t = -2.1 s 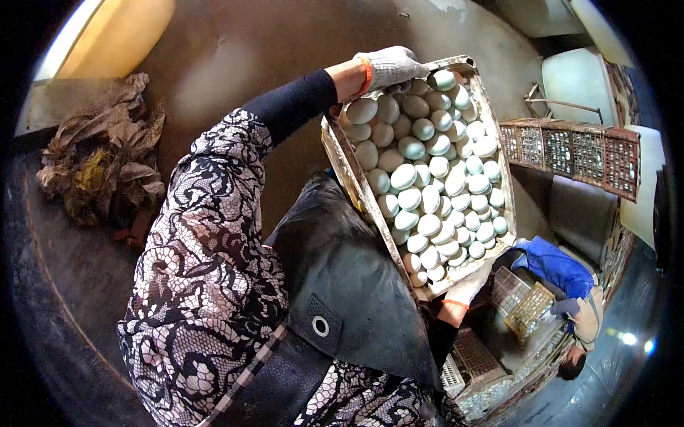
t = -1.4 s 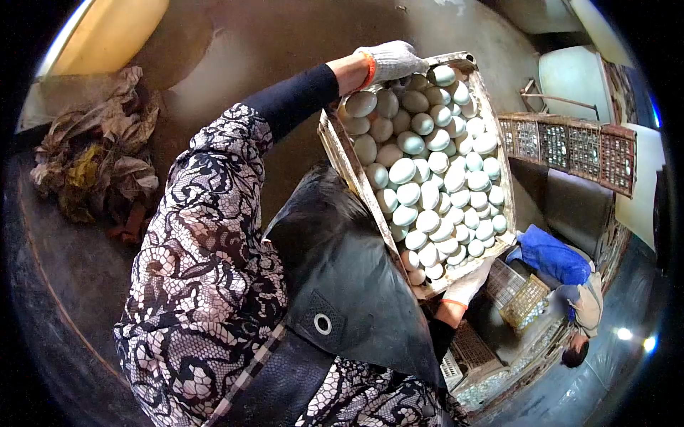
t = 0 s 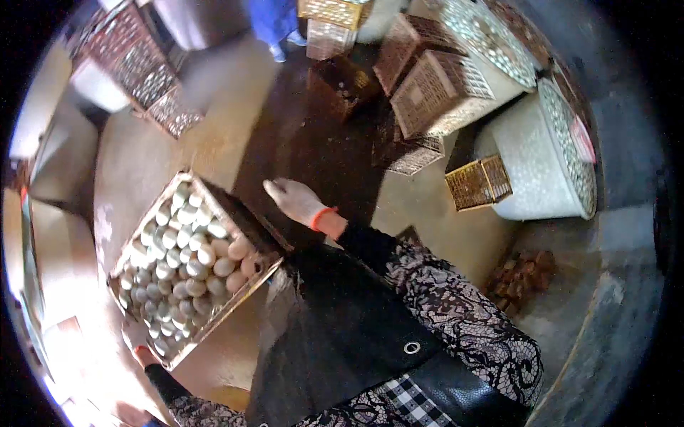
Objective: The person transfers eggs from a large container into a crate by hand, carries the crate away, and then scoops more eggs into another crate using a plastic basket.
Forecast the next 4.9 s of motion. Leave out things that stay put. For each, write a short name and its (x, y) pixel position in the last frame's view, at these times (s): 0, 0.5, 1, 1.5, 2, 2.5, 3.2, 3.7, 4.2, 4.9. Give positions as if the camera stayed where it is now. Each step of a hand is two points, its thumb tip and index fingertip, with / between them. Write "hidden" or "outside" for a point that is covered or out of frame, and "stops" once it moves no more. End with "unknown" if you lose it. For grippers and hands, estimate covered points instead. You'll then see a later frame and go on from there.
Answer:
beige slotted plastic crate: (440, 94) (440, 94) (440, 94) (440, 94) (440, 94) (440, 94) (436, 71) (456, 113) (501, 153) (499, 164)
left hand: (132, 311)/(130, 310) (320, 151)/(321, 142) (433, 175)/(435, 174) (475, 162)/(477, 163) (526, 187)/(526, 187) (471, 50)/(467, 43) (466, 47)/(452, 46) (493, 75)/(476, 78) (536, 131)/(528, 129) (514, 205)/(512, 202)
right hand: (271, 187)/(275, 188) (421, 261)/(422, 259) (403, 285)/(401, 283) (443, 267)/(444, 269) (487, 267)/(485, 267) (510, 245)/(507, 245) (506, 162)/(503, 165) (500, 143)/(489, 142) (531, 178)/(518, 176) (526, 231)/(521, 233)

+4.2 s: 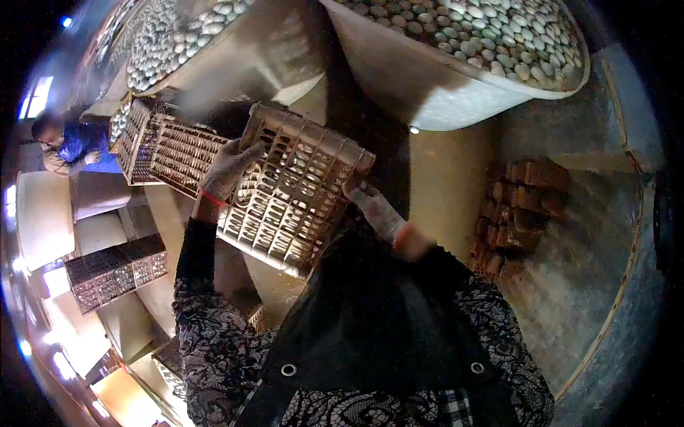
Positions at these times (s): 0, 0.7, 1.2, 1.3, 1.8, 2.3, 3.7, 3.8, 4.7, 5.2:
beige slotted plastic crate: (296, 189) (357, 111) (364, 114) (366, 109) (481, 64) stops
pink plastic basket: outside outside outside outside outside outside (452, 9) (454, 9) (416, 3) (429, 19)
left hand: (261, 146)/(263, 147) (413, 153)/(411, 148) (431, 151)/(425, 141) (431, 136)/(428, 124) (455, 26)/(449, 18) (443, 27)/(429, 21) outside outside outside outside
right hand: (350, 186)/(342, 185) (451, 188)/(450, 187) (500, 93)/(494, 92) (513, 77)/(508, 75) (513, 10)/outside outside (538, 10)/(528, 11) (533, 12)/(525, 13) outside (510, 36)/(506, 28)

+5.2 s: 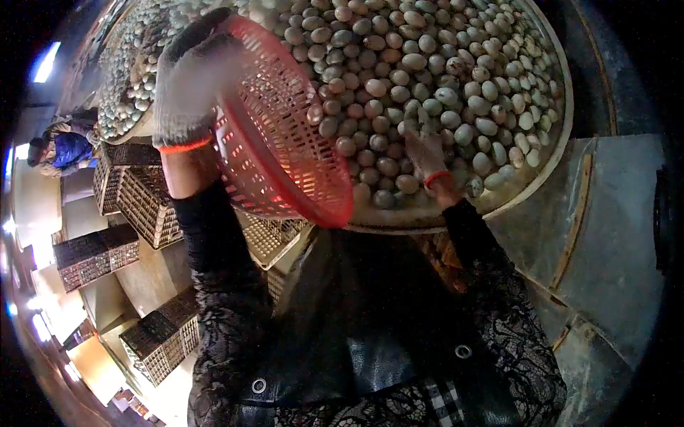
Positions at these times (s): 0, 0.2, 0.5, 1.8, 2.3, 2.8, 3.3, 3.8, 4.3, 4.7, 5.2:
pink plastic basket: (280, 126) (287, 127) (297, 125) (280, 124) (286, 125) (286, 125) (279, 126) (272, 129) (267, 136) (266, 139) (263, 143)
bunch of wet duck eggs: hidden hidden hidden (299, 130) (309, 124) (319, 121) (313, 124) (315, 124) (313, 118) (312, 118) (311, 112)
left hand: (230, 54)/(232, 29) (253, 42)/(250, 11) (264, 40)/(257, 9) (220, 63)/(215, 37) (220, 69)/(218, 50) (235, 66)/(231, 43) (229, 70)/(226, 47) (199, 99)/(205, 92) (189, 116)/(191, 104) (192, 143)/(194, 127) (179, 165)/(180, 144)
right hand: (406, 125)/(412, 107) (397, 120)/(404, 105) (403, 96)/(398, 87) (296, 116)/(285, 115) (393, 115)/(392, 97) (365, 96)/(368, 90) (329, 107)/(329, 97) (320, 100)/(312, 95) (352, 90)/(348, 75) (319, 71)/(319, 68) (330, 67)/(323, 67)

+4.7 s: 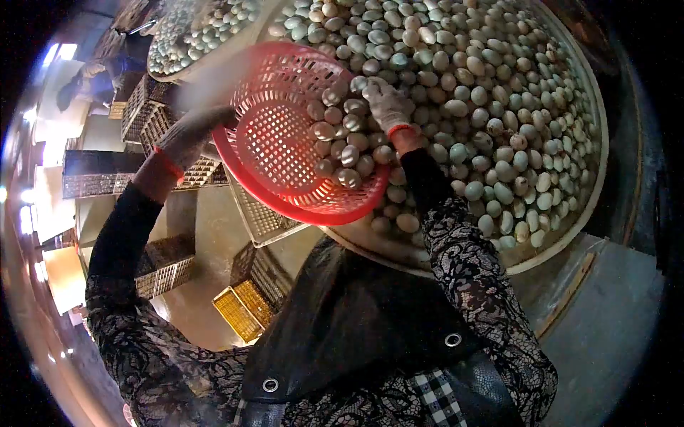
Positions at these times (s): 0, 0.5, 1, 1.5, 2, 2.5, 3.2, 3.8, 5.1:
pink plastic basket: (299, 133) (294, 136) (281, 141) (198, 188) (197, 212) (252, 187) (262, 179) (256, 178) (269, 171)
bunch of wet duck eggs: (347, 130) (347, 124) (335, 120) (222, 163) (214, 200) (261, 182) (264, 175) (261, 173) hidden
left hand: (229, 117)/(236, 101) (212, 132)/(219, 111) (196, 142)/(202, 128) (121, 203)/(123, 189) (146, 232)/(143, 214) (218, 190)/(212, 176) (238, 174)/(230, 162) (222, 185)/(216, 179) (246, 200)/(253, 199)
right hand: (369, 87)/(371, 83) (380, 88)/(374, 84) (378, 86)/(377, 87) (273, 109)/(272, 103) (259, 161)/(259, 164) (292, 162)/(294, 161) (292, 159)/(297, 153) (258, 208)/(265, 206) (289, 177)/(287, 176)

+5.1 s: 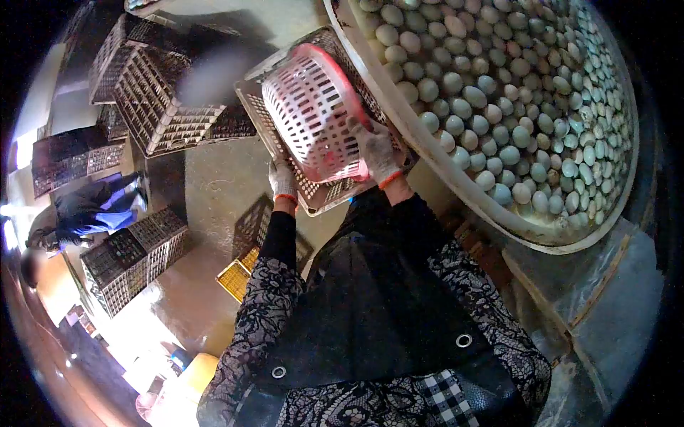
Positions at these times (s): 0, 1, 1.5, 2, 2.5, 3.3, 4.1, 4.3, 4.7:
pink plastic basket: (316, 114) (218, 196) (506, 139) (547, 116) (515, 86) (551, 110) (544, 101) (531, 101) (524, 130)
bunch of wet duck eggs: hidden hidden hidden hidden hidden hidden (463, 84) (467, 89) (484, 92)
left hand: (277, 154)/(284, 153) (170, 216)/(180, 178) (268, 90)/(262, 32) (458, 70)/(445, 32) (420, 52)/(397, 29) (553, 13)/(546, 3) (564, 4)/outside outside unknown
right hand: (356, 123)/(351, 121) (301, 306)/(310, 272) (536, 345)/(560, 311) (582, 225)/(583, 211) (535, 211)/(546, 190) (536, 101)/(533, 89) (503, 86)/(502, 71) (493, 88)/(490, 68) (492, 108)/(488, 81)

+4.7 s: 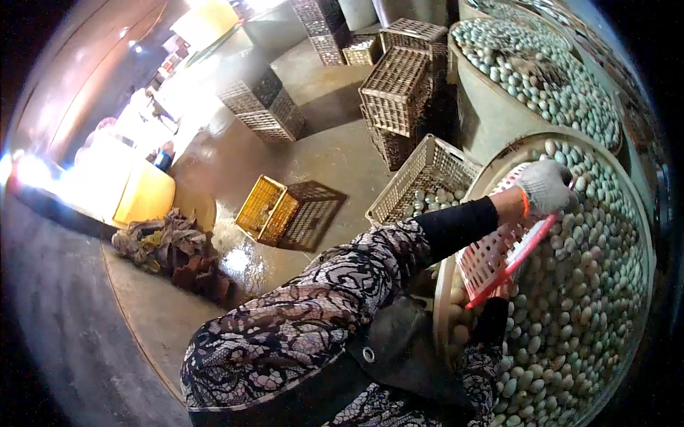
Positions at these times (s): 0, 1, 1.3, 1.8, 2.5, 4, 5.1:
pink plastic basket: (502, 240) (522, 238) (516, 232) (514, 228) (507, 224) (493, 206) (407, 168)
bunch of wet duck eggs: (508, 262) (528, 257) (511, 258) (514, 253) (520, 256) (522, 241) (426, 185)
left hand: (572, 199)/(559, 192) (566, 203)/(567, 196) (539, 179)/(550, 181) (525, 165)/(531, 166) (520, 169)/(522, 166) (473, 117)/(480, 113) (390, 125)/(398, 119)
right hand: (503, 277)/(516, 267) (518, 303)/(524, 299) (518, 297)/(525, 293) (527, 256)/(533, 250) (539, 265)/(540, 254) (557, 234)/(558, 227) (453, 199)/(455, 201)

